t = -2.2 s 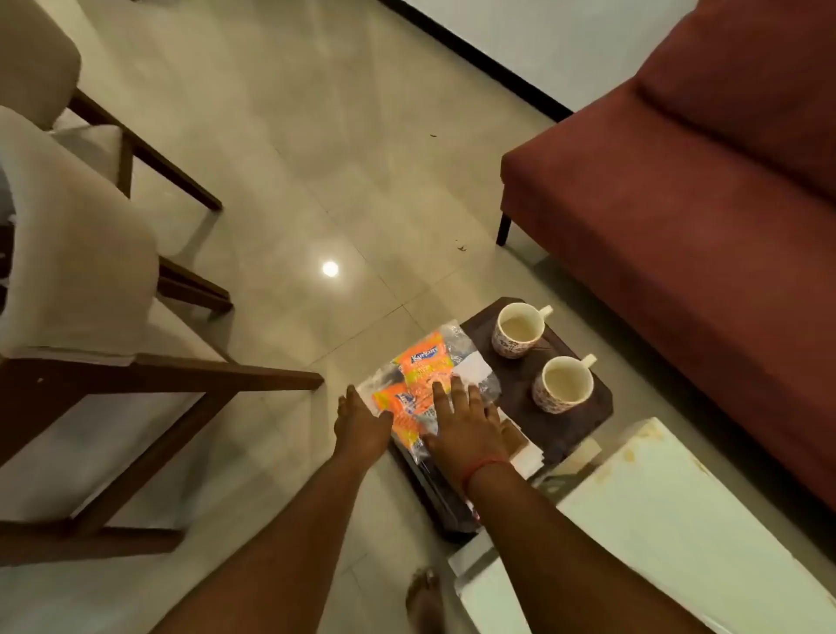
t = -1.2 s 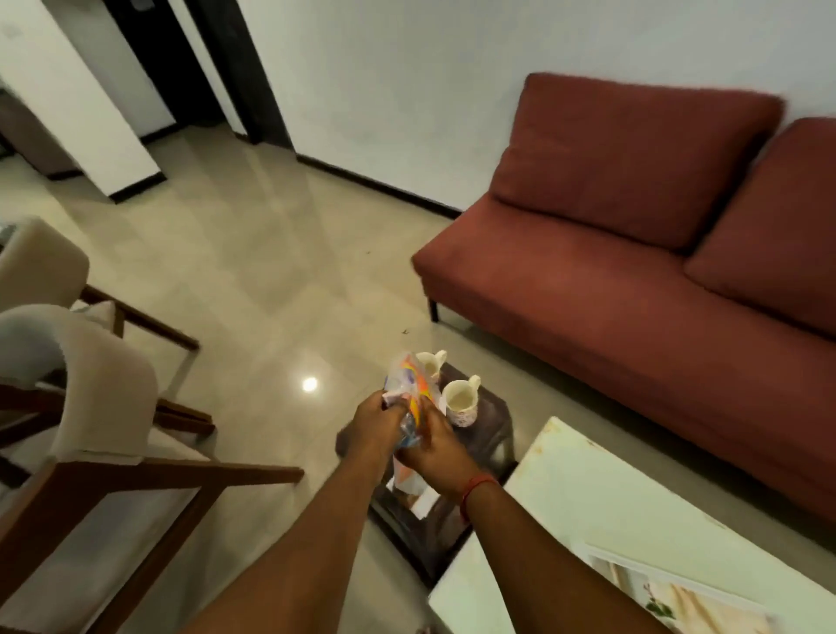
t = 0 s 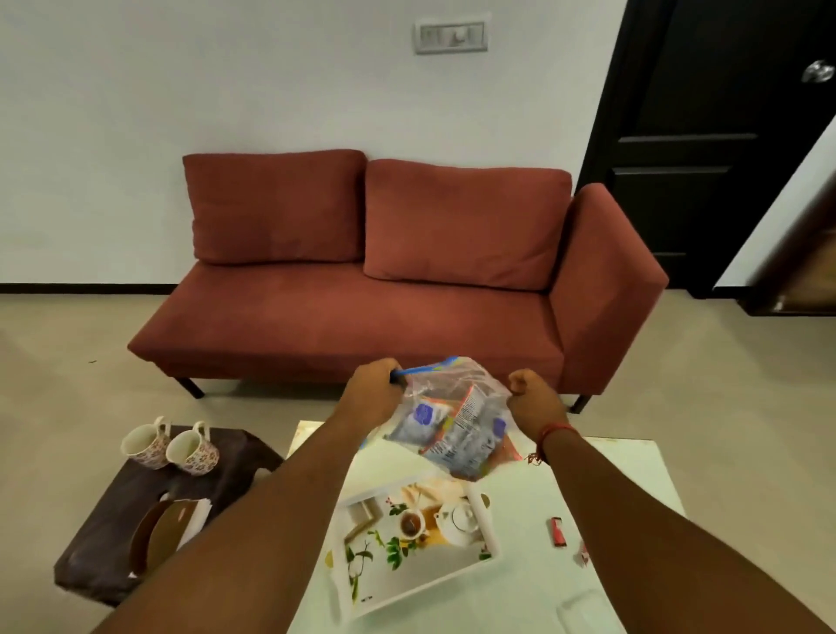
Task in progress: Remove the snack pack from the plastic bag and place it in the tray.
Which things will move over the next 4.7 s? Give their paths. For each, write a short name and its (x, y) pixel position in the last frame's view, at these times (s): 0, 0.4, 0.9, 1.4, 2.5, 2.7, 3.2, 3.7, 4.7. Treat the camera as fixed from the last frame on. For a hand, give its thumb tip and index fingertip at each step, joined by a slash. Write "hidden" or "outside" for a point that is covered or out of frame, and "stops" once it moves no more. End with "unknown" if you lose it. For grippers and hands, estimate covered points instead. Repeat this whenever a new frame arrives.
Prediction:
clear zip-top plastic bag: (452, 418) (337, 447) (358, 414) (409, 425) (385, 435) (364, 454) (316, 489) (303, 532) (419, 471)
orange Kurkure snack pack: hidden hidden hidden hidden (377, 426) (380, 417) (440, 488) (413, 537) (422, 554)
left hand: (396, 385)/(397, 388) (345, 415)/(357, 412) (374, 389)/(367, 398) (396, 381)/(395, 401) (338, 400)/(338, 413) (318, 413)/(319, 425) (267, 475)/(271, 491) (257, 516)/(258, 527) (370, 446)/(373, 463)
right hand: (515, 404)/(505, 386) (344, 414)/(350, 425) (362, 408)/(365, 402) (429, 405)/(417, 399) (371, 431)/(374, 434) (386, 395)/(378, 390) (451, 477)/(442, 470) (420, 553)/(415, 539) (421, 443)/(418, 442)

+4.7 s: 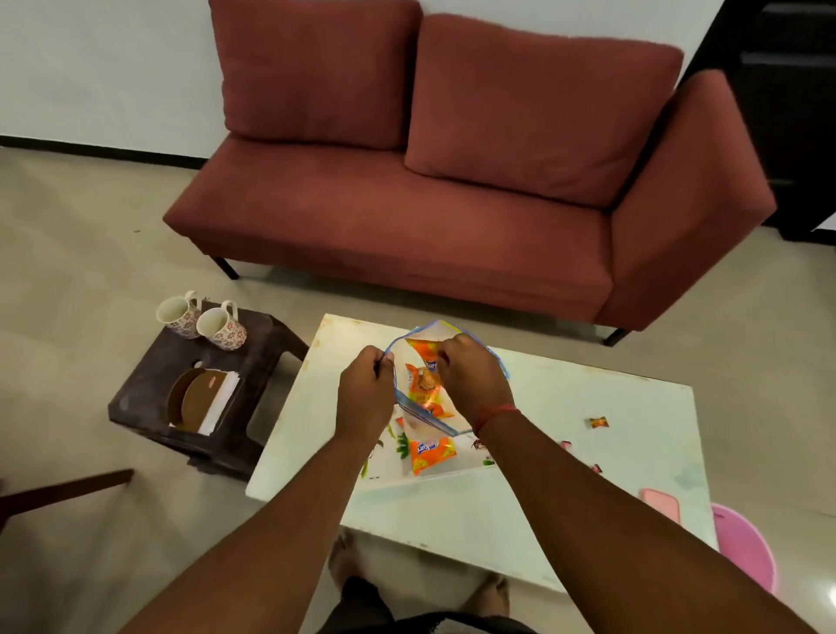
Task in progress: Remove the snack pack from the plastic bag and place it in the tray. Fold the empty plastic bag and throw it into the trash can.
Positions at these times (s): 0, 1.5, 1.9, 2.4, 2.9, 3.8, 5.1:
clear zip-top plastic bag: (438, 383) (411, 407) (471, 393) (384, 390) (318, 389) (364, 423) (414, 297)
orange Kurkure snack pack: (426, 356) hidden (394, 449) stops
orange Kurkure snack pack: (425, 390) (395, 413) (448, 414) (389, 419) (424, 351) (414, 402) (414, 402)
left hand: (389, 350)/(390, 367) (367, 369)/(365, 384) (415, 349)/(417, 363) (339, 361)/(338, 373) (274, 364)/(272, 377) (349, 373)/(351, 381) (332, 220)/(346, 235)
right hand: (443, 354)/(440, 353) (390, 423)/(399, 393) (450, 379)/(448, 377) (395, 396)/(384, 389) (419, 356)/(417, 362) (404, 380)/(421, 350) (521, 255)/(540, 236)

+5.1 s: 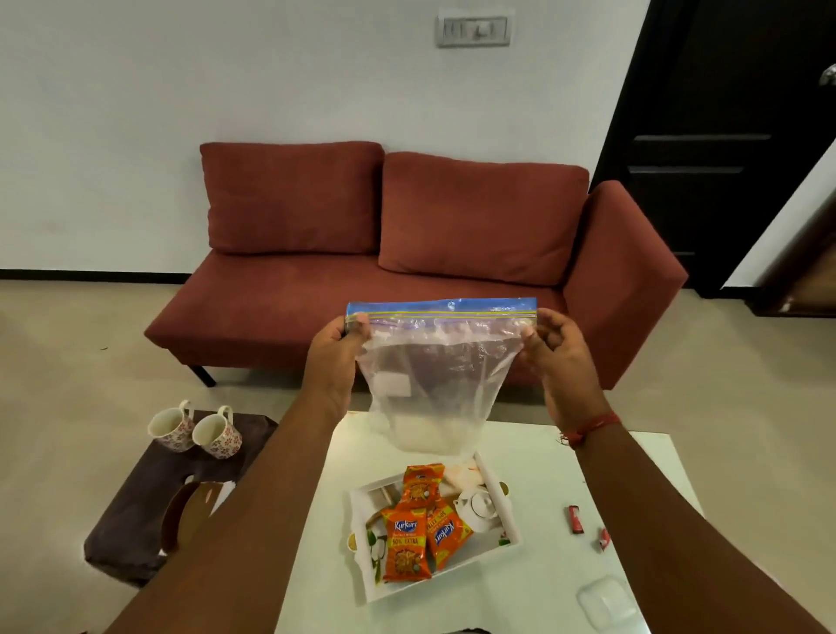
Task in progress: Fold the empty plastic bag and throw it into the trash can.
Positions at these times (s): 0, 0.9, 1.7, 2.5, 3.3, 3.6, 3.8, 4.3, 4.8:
clear zip-top plastic bag: (439, 373) (461, 359) (463, 340) (467, 341) (567, 416) (597, 430) (631, 452) (793, 520) (756, 584)
left hand: (366, 318)/(378, 328) (396, 334)/(385, 316) (452, 291)/(430, 251) (443, 304)/(453, 305) (580, 408)/(572, 387) (618, 433)/(624, 401) (662, 442)/(644, 409) outside (787, 562)/(737, 524)
right hand: (521, 330)/(530, 314) (519, 327)/(537, 319) (488, 320)/(481, 325) (509, 350)/(494, 332) (609, 426)/(593, 384) (623, 454)/(622, 398) (641, 466)/(671, 409) outside (804, 598)/(788, 579)

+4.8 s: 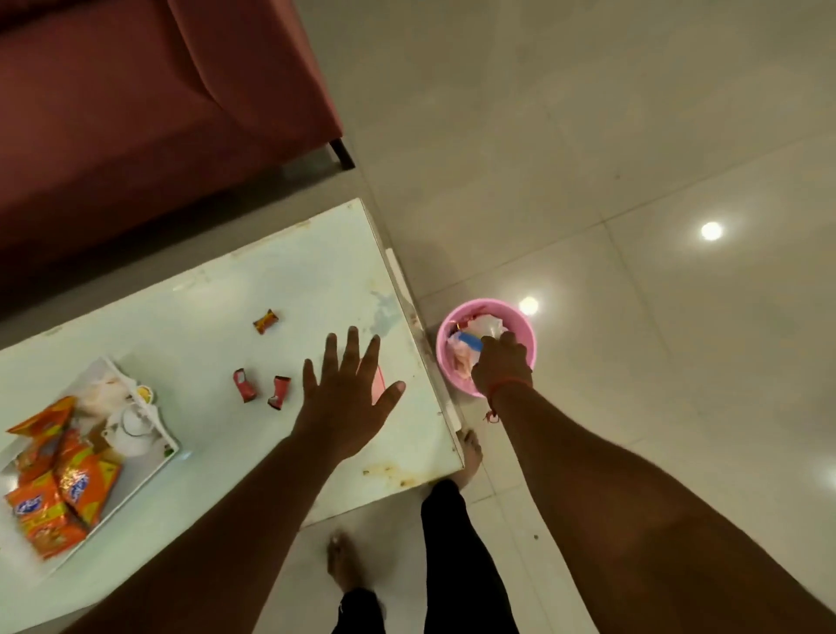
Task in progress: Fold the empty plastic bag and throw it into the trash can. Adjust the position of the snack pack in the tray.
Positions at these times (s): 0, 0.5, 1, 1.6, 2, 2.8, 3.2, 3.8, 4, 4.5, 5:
orange Kurkure snack pack: (43, 435) (43, 435) (43, 435) (43, 435) (43, 435) (16, 429) (36, 433) (53, 409) (65, 396) (77, 395) (96, 390)
left hand: (400, 383)/(373, 336) (379, 400)/(352, 352) (18, 569)/(16, 475) outside outside outside outside outside/(12, 411) (36, 427)/(46, 425) (31, 415)/(44, 419) (70, 419)/(67, 407)
right hand: (485, 363)/(483, 339) (442, 373)/(452, 344) (84, 528)/(151, 433) outside outside/(23, 466) (10, 446)/(15, 414) (53, 445)/(48, 438) (22, 404)/(32, 396) (53, 395)/(57, 390) (80, 379)/(101, 381) (106, 364)/(119, 363)

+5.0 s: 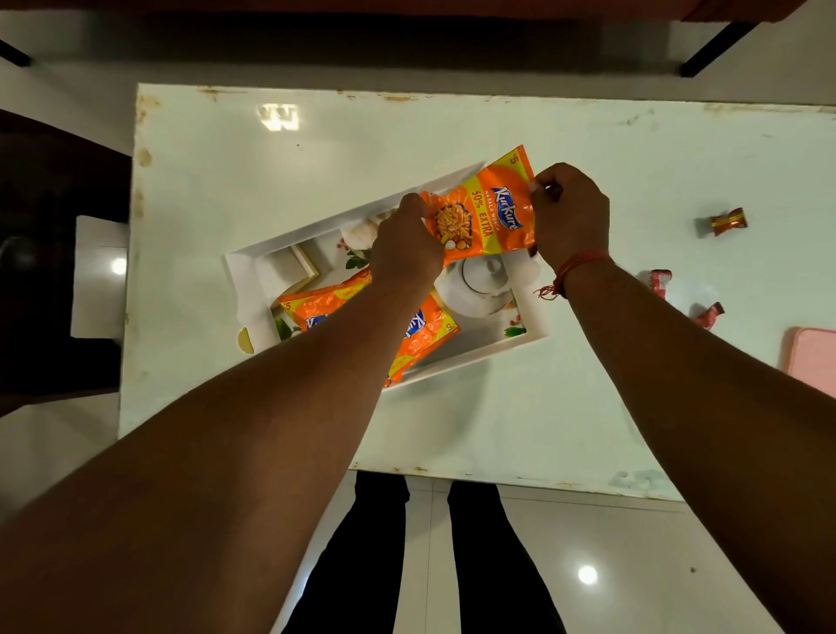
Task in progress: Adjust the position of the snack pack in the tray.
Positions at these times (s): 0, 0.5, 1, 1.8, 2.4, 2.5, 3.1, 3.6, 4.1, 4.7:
orange Kurkure snack pack: (421, 329) (421, 329) (416, 315) (504, 297) (516, 295) stops
orange Kurkure snack pack: (323, 307) (323, 307) (323, 307) (323, 307) (323, 307) (323, 307) (323, 307) (318, 321) (314, 331) (336, 326)
left hand: (435, 232)/(427, 214) (437, 234)/(416, 214) (380, 264)/(380, 235) (454, 300)/(445, 286) (445, 276)/(436, 259) (416, 240)/(409, 231) (432, 223)/(420, 217) (424, 215)/(417, 212) (291, 266)/(295, 258) (311, 327)/(316, 309)
right hand: (539, 179)/(537, 187) (537, 176)/(547, 168) (474, 272)/(487, 268) (557, 258)/(548, 250) (562, 203)/(560, 201) (543, 171)/(540, 173) (527, 163)/(520, 171) (538, 167)/(533, 170) (377, 289)/(381, 271) (376, 270)/(371, 271)

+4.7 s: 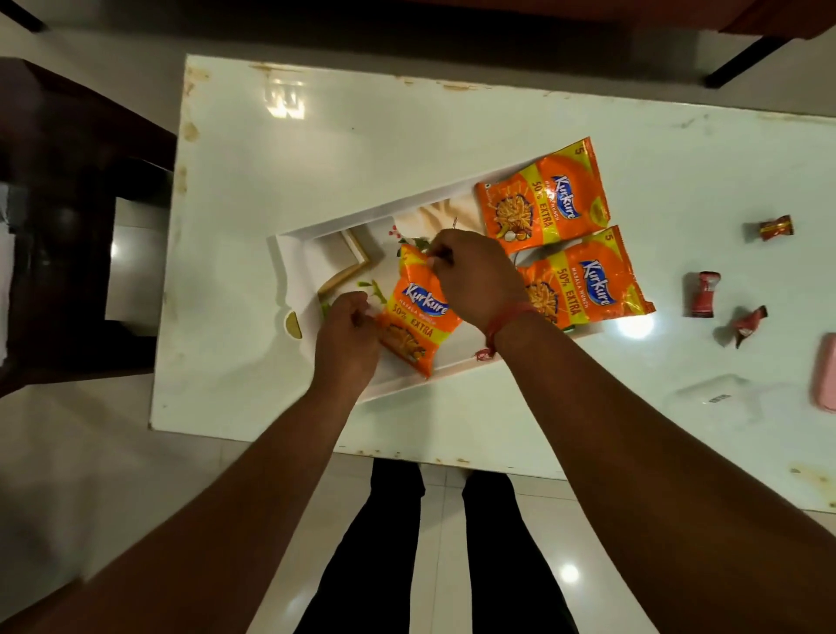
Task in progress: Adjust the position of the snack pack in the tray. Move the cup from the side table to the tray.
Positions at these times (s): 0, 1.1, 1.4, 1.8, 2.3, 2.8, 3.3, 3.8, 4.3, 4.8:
orange Kurkure snack pack: (418, 311) (533, 262) (536, 259) (534, 262) (518, 264) stops
orange Kurkure snack pack: (542, 200) (542, 200) (546, 180) (559, 188) stops
white floral mug: hidden hidden hidden hidden hidden outside outside outside (28, 56) (400, 230)
white floral mug: hidden hidden hidden hidden hidden outside outside outside (209, 215) (423, 329)
left hand: (364, 314)/(368, 296) (502, 286)/(498, 275) (515, 297)/(481, 244) (516, 293)/(477, 243) (460, 276)/(422, 220) (138, 203)/(103, 130) outside outside (112, 126)/(80, 25) (377, 270)/(424, 230)
right hand: (438, 258)/(431, 259) (587, 217)/(584, 214) (607, 166)/(616, 146) (619, 196)/(615, 188) (519, 222)/(540, 174) (157, 208)/(192, 135) outside outside (156, 249)/(173, 152) (395, 369)/(430, 291)

